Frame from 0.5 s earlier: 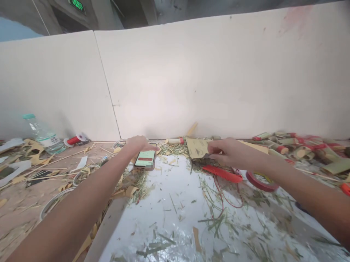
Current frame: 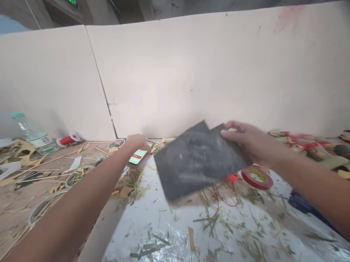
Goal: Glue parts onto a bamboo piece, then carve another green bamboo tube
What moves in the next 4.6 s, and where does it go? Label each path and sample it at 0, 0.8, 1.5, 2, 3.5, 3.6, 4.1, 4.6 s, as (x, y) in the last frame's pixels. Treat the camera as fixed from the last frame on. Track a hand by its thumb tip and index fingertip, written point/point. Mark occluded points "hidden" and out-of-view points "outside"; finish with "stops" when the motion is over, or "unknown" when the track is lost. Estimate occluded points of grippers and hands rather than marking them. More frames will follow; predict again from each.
black sandpaper sheet: (198, 160) (176, 203) (176, 203) (176, 203) hidden (178, 199) (180, 196) (180, 196)
short green bamboo tube: hidden (173, 159) (177, 94) (187, 118) (188, 173) (184, 189) (184, 181) (186, 172)
left hand: (152, 152)/(146, 145) (179, 142)/(188, 149) (252, 209)/(310, 236) (232, 241)/(239, 226) unknown
right hand: (219, 133)/(225, 134) (174, 167)/(169, 145) (175, 91)/(183, 93) (182, 122)/(188, 117) (187, 192)/(184, 179) (187, 196)/(184, 184) (185, 195)/(178, 179) (185, 190)/(179, 177)

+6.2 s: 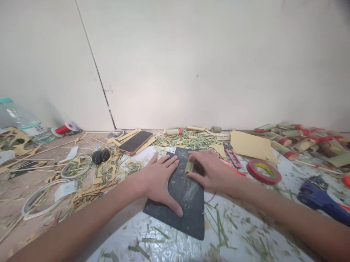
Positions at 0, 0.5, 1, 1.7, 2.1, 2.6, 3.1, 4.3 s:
short green bamboo tube: (190, 164) (190, 163) (186, 176) (183, 189) (188, 163) stops
right hand: (188, 181)/(185, 169) (188, 182)/(182, 169) (186, 189)/(182, 175) (185, 190)/(178, 176) (186, 181)/(181, 169) (186, 185)/(184, 174) (186, 184)/(181, 170) (184, 181)/(177, 173)

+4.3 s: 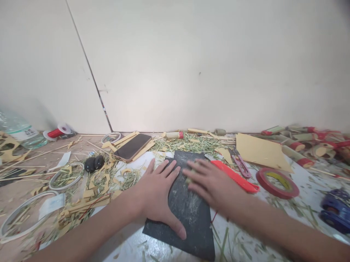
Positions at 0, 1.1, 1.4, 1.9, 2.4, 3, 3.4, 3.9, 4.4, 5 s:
short green bamboo tube: (190, 178) (186, 196) (195, 175) (196, 176) (196, 171) (194, 182) (193, 188) (188, 199) (193, 203) (199, 202)
right hand: (186, 197)/(178, 185) (190, 196)/(181, 187) (193, 193)/(183, 186) (199, 179)/(192, 175) (197, 182)/(197, 187) (195, 182)/(189, 176) (201, 202)/(188, 180) (189, 200)/(181, 183) (189, 208)/(183, 192) (196, 217)/(182, 183)

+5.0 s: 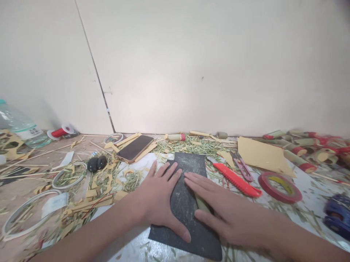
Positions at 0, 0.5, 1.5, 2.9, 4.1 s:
short green bamboo tube: (201, 203) (197, 182) (193, 178) stops
right hand: (198, 217)/(185, 184) (196, 196)/(189, 185) (193, 196)/(185, 180) (188, 205)/(184, 187) (192, 186)/(187, 172)

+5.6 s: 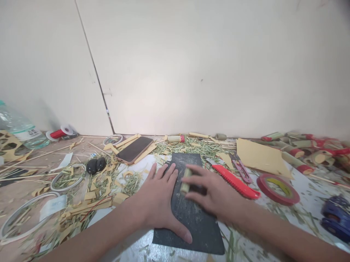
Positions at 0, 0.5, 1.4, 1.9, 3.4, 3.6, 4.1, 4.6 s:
short green bamboo tube: (186, 180) (188, 183) (191, 180) (193, 173) (189, 182) (189, 177) (191, 175) (191, 174)
right hand: (187, 200)/(179, 187) (190, 198)/(183, 186) (190, 201)/(188, 195) (191, 196)/(192, 193) (192, 194)/(185, 185) (192, 192)/(185, 184) (194, 196)/(191, 192) (194, 195)/(193, 194)

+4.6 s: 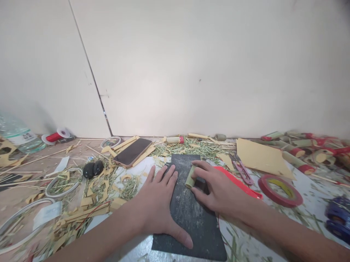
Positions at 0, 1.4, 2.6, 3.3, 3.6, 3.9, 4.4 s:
short green bamboo tube: (191, 177) (182, 207) (189, 183) (191, 179) (188, 187) (186, 194) (190, 182)
right hand: (195, 199)/(194, 198) (189, 204)/(182, 200) (193, 201)/(192, 201) (192, 187)/(185, 177) (189, 199)/(184, 192) (190, 199)/(189, 197) (190, 198)/(190, 198)

